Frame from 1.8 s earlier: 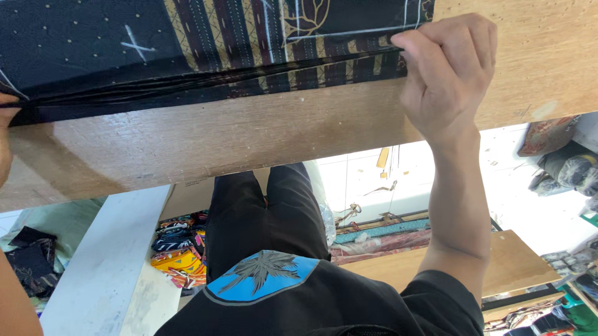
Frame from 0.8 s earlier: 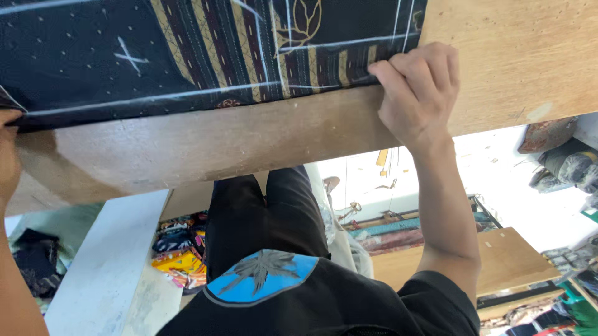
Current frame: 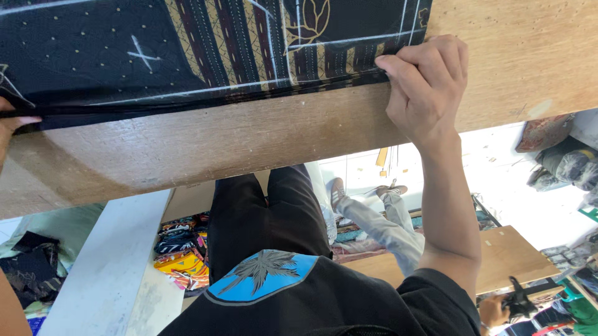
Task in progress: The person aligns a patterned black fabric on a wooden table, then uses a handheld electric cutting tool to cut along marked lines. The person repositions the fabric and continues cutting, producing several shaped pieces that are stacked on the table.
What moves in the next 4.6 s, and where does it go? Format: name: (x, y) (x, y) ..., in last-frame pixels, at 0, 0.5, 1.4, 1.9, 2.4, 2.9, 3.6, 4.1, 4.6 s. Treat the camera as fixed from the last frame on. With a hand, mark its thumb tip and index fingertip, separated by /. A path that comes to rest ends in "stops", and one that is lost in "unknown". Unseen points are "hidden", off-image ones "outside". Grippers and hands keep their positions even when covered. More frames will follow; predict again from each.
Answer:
black patterned fabric stack with chalk lines: (224, 47) (218, 47) (223, 46) (209, 47) (196, 44) (188, 41) (188, 43) (195, 49) (192, 49)
left hand: (24, 117)/(33, 117) (27, 115)/(34, 119) (15, 119)/(23, 121) (36, 120)/(24, 112) (22, 106)/(5, 103) (4, 121)/(7, 114) outside/(11, 112) (24, 118)/(3, 111) (8, 107)/outside
right hand: (391, 60)/(381, 62) (374, 65)/(384, 62) (409, 54)/(392, 57) (403, 62)/(386, 58) (388, 61)/(382, 57) (396, 50)/(384, 52) (389, 53)/(375, 52) (395, 55)/(376, 49) (359, 64)/(376, 57)

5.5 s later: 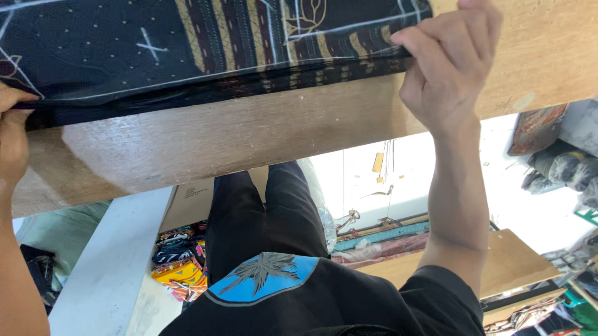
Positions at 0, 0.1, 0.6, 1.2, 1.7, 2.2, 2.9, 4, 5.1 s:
black patterned fabric stack with chalk lines: (220, 45) (219, 46) (208, 45) (198, 43) (194, 40) (195, 42) (185, 32) (171, 8) (186, 33)
left hand: (22, 108)/(33, 110) (19, 109)/(33, 114) (52, 122)/(25, 105) (41, 113)/(12, 101) (44, 117)/(23, 107) (53, 128)/(18, 103) (56, 105)/(13, 96) (24, 106)/(22, 102) (40, 123)/(14, 109)
right hand: (413, 38)/(400, 42) (409, 42)/(402, 49) (393, 47)/(377, 43) (368, 65)/(373, 55) (384, 40)/(377, 44) (383, 51)/(368, 51) (358, 32)/(375, 38) (388, 51)/(371, 47) (382, 53)/(362, 55)

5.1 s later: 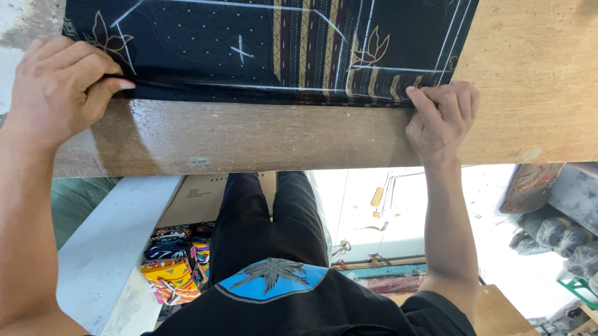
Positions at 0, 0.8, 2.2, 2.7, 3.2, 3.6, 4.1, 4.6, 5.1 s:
black patterned fabric stack with chalk lines: (271, 47) (272, 55) (270, 58) (270, 55) (271, 56) (276, 66) (288, 68) (278, 60) (276, 59)
left hand: (120, 97)/(105, 80) (139, 86)/(123, 80) (142, 97)/(123, 82) (118, 89)/(130, 86) (121, 90)/(131, 87) (118, 92)/(128, 91) (107, 105)/(122, 99) (96, 96)/(112, 92) (119, 100)/(118, 87)
right hand: (425, 94)/(410, 92) (402, 82)/(416, 88) (403, 85)/(413, 87) (420, 98)/(409, 96) (419, 96)/(409, 92) (428, 97)/(419, 100) (446, 100)/(439, 101) (416, 105)/(409, 101) (414, 100)/(402, 99)

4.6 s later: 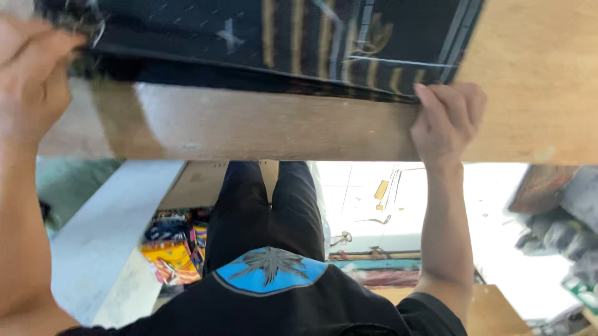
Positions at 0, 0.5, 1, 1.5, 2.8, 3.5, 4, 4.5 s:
black patterned fabric stack with chalk lines: (271, 39) (270, 39) (268, 40) (266, 43) (264, 37) (261, 47) (132, 157) outside
left hand: (75, 73)/(91, 69) (101, 78)/(99, 64) (94, 61)/(88, 56) (113, 67)/(95, 55) (116, 73)/(97, 59) outside outside outside
right hand: (425, 95)/(417, 91) (423, 90)/(410, 89) (425, 93)/(415, 86) (408, 76)/(420, 87) (406, 73)/(417, 84) (472, 164)/(459, 164) unknown

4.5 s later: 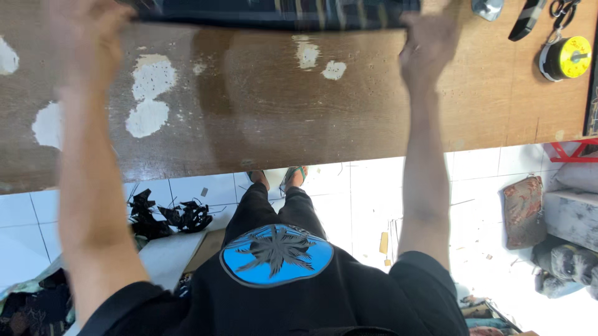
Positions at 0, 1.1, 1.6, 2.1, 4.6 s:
black patterned fabric stack with chalk lines: (276, 13) (292, 78) (289, 62) (284, 51) hidden
gray electric fabric cutter: (514, 11) (514, 11) (514, 11) (514, 11) (462, 86)
left hand: (127, 23)/(143, 22) (238, 103)/(218, 81) (291, 27)/outside (281, 13)/outside unknown
right hand: (407, 12)/(396, 15) (333, 107)/(358, 80) (295, 45)/(305, 10) (330, 15)/outside (447, 100)/(454, 103)

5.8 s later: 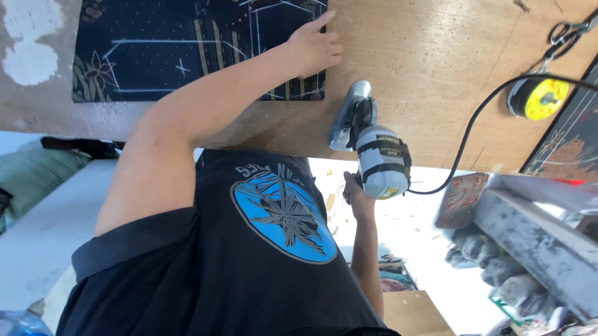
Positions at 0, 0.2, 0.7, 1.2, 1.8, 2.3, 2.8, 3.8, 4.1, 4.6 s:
gray electric fabric cutter: (374, 147) (368, 153) (346, 158) (339, 149) (341, 139) (342, 120) (346, 98) (352, 21) outside outside
left hand: (308, 68)/(334, 60) (302, 73)/(322, 67) (307, 66)/(332, 65) (305, 93)/(316, 72) (307, 91)/(318, 71) (305, 90)/(315, 64) (305, 89)/(314, 63) (305, 88)/(313, 62) (306, 87)/(315, 61) (309, 83)/(319, 53)
right hand: (346, 174)/(350, 187) (343, 179)/(349, 192) (337, 186)/(337, 175) (318, 174)/(324, 178) (320, 166)/(325, 171) (320, 151)/(324, 161) (322, 134)/(326, 147) (327, 79)/(329, 87) (329, 52)/(331, 61) outside

